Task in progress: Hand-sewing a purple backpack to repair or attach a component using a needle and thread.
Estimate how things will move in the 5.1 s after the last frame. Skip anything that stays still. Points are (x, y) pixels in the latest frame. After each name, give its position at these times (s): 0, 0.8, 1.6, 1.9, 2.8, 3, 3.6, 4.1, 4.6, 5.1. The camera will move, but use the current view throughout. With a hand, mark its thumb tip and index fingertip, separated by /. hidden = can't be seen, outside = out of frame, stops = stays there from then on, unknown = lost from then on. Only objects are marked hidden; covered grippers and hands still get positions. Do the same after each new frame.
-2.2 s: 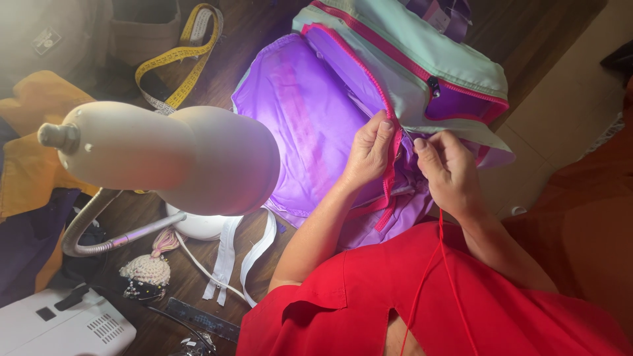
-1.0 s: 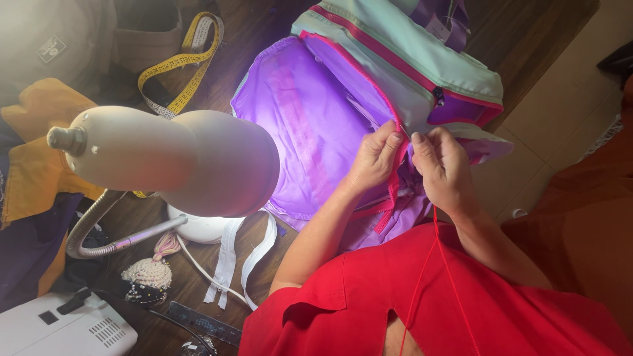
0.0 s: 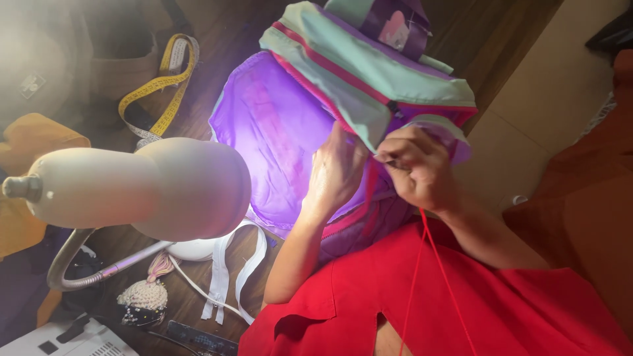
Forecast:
small metal thread snips: (392, 161) (414, 172) (439, 136) (382, 167) (370, 143) (371, 143) (372, 145) (377, 136) (371, 136) (366, 143)
left hand: (361, 145)/(353, 140) (360, 135)/(358, 142) (345, 130)/(354, 144) stops
right hand: (377, 149)/(376, 155) (390, 154)/(396, 156) (409, 133)/(418, 132) (390, 152)/(370, 164) (374, 142)/(370, 161) (375, 138)/(370, 161) (377, 140)/(371, 160) (384, 130)/(379, 154) (376, 133)/(372, 156) (364, 145)/(368, 144)

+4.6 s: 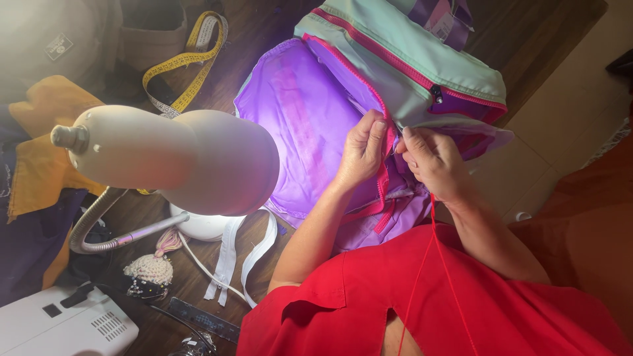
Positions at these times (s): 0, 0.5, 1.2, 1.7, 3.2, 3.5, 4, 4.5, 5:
small metal thread snips: (403, 132) (396, 139) (397, 126) hidden (427, 159) (449, 141) (406, 153) (392, 145) (395, 144)
left hand: (380, 120)/(386, 135) (378, 119)/(386, 126) (382, 119)/(395, 127) (387, 120)/(402, 127) (375, 131)/(378, 141) (389, 137)/(391, 148) (366, 124)/(385, 134) (362, 121)/(381, 130) (362, 121)/(382, 116)
right hand: (408, 130)/(400, 152) (394, 140)/(398, 141) (401, 130)/(403, 141) (402, 130)/(405, 142) (404, 142)/(409, 147) (427, 130)/(432, 135) (417, 155)/(398, 167) (401, 139)/(393, 167) (400, 141)/(389, 162)

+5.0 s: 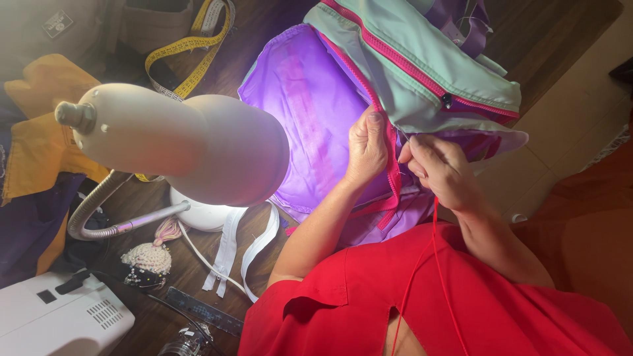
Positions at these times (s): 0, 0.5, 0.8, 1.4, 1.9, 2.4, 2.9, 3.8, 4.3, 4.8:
purple and mint backpack with pink zippers: (379, 99) (379, 99) (380, 99) (381, 101) (383, 103) (384, 104) (391, 105) (380, 96) stops
small metal thread snips: (408, 140) (405, 139) (412, 144) (404, 137) (401, 136) (444, 150) (433, 119) (410, 136) (403, 123) (404, 122)
left hand: (372, 116)/(392, 111) (370, 115)/(390, 116) (373, 119)/(391, 112) (373, 119)/(392, 120) (374, 117)/(392, 125) (383, 115)/(392, 131) (389, 122)/(384, 136) (379, 107)/(389, 107) (375, 106)/(385, 106) (380, 108)/(390, 108)
right hand: (414, 137)/(400, 158) (408, 138)/(400, 158) (420, 146)/(408, 166) (409, 139)/(403, 162) (406, 137)/(400, 157) (415, 142)/(427, 136) (425, 113)/(426, 115) (423, 131)/(402, 150) (414, 118)/(397, 142) (406, 123)/(405, 151)

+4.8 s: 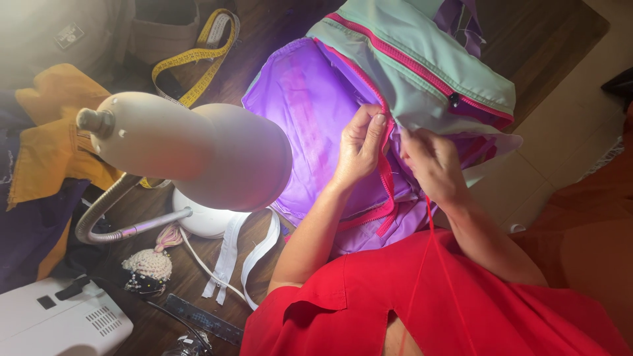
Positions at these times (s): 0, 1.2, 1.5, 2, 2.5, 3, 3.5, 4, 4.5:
small metal thread snips: (402, 131) (445, 143) (431, 154) (427, 143) (424, 142) (421, 142) (418, 141) hidden hidden
left hand: (379, 116)/(388, 117) (385, 139)/(390, 136) (394, 134)/(399, 129) (396, 131)/(400, 132) (399, 131)/(400, 134) (399, 129)/(407, 121) (399, 130)/(407, 127) (400, 127)/(406, 124) (398, 129)/(406, 122)
right hand: (404, 131)/(403, 158) (429, 142)/(425, 140) (430, 164)/(424, 151) (430, 147)/(430, 151) (418, 141)/(420, 148) (415, 137)/(423, 150) (424, 139)/(426, 156) (411, 138)/(425, 143) (412, 137)/(418, 147)

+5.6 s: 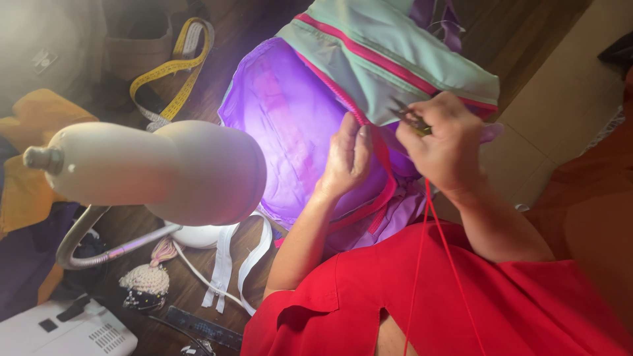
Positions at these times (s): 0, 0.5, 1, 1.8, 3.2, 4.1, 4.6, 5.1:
small metal thread snips: (411, 118) (398, 139) (398, 139) (430, 136) (419, 136) (376, 144) (380, 146) (375, 140)
left hand: (362, 133)/(371, 132) (365, 129)/(378, 123) (367, 126)/(383, 121) (367, 126)/(387, 118) (350, 124)/(360, 133) (348, 120)/(360, 128) stops
right hand: (402, 114)/(411, 113) (405, 137)/(399, 172) (406, 124)/(406, 169) (400, 137)/(411, 128) (395, 154)/(402, 127) (383, 145)/(383, 150) (387, 144)/(389, 156) (380, 141)/(384, 154)

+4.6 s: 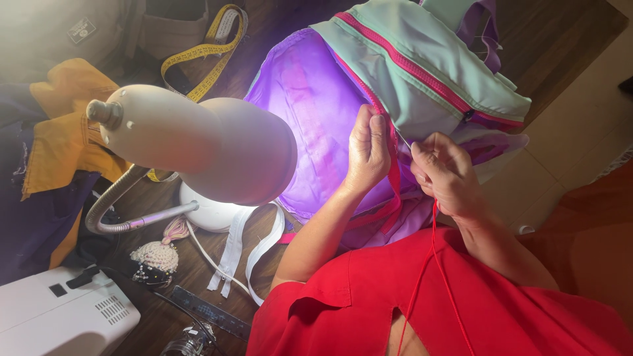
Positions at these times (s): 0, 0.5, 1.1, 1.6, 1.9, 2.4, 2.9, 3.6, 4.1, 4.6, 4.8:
purple and mint backpack with pink zippers: (382, 104) (382, 104) (382, 104) (383, 104) (387, 107) (389, 115) (394, 116) (384, 105) stops
small metal thread snips: (408, 145) (403, 140) (406, 140) (407, 141) (406, 139) (423, 144) (464, 132) (416, 150) (410, 144) (411, 134) (408, 129)
left hand: (380, 117)/(392, 125) (379, 116)/(388, 125) (381, 115)/(390, 126) (382, 116)/(390, 127) (385, 118)/(389, 129) (395, 124)/(397, 134) (405, 135)/(402, 152) (383, 120)/(391, 118) (380, 116)/(389, 118) (383, 116)/(392, 123) (386, 118)/(393, 126)
right hand: (416, 144)/(416, 156) (408, 140)/(410, 154) (411, 138)/(412, 151) (411, 139)/(415, 153) (411, 139)/(414, 154) (414, 127)/(422, 124) (454, 120)/(454, 125) (426, 143)/(413, 170) (418, 134)/(402, 152) (421, 128)/(408, 152) (418, 128)/(405, 150)

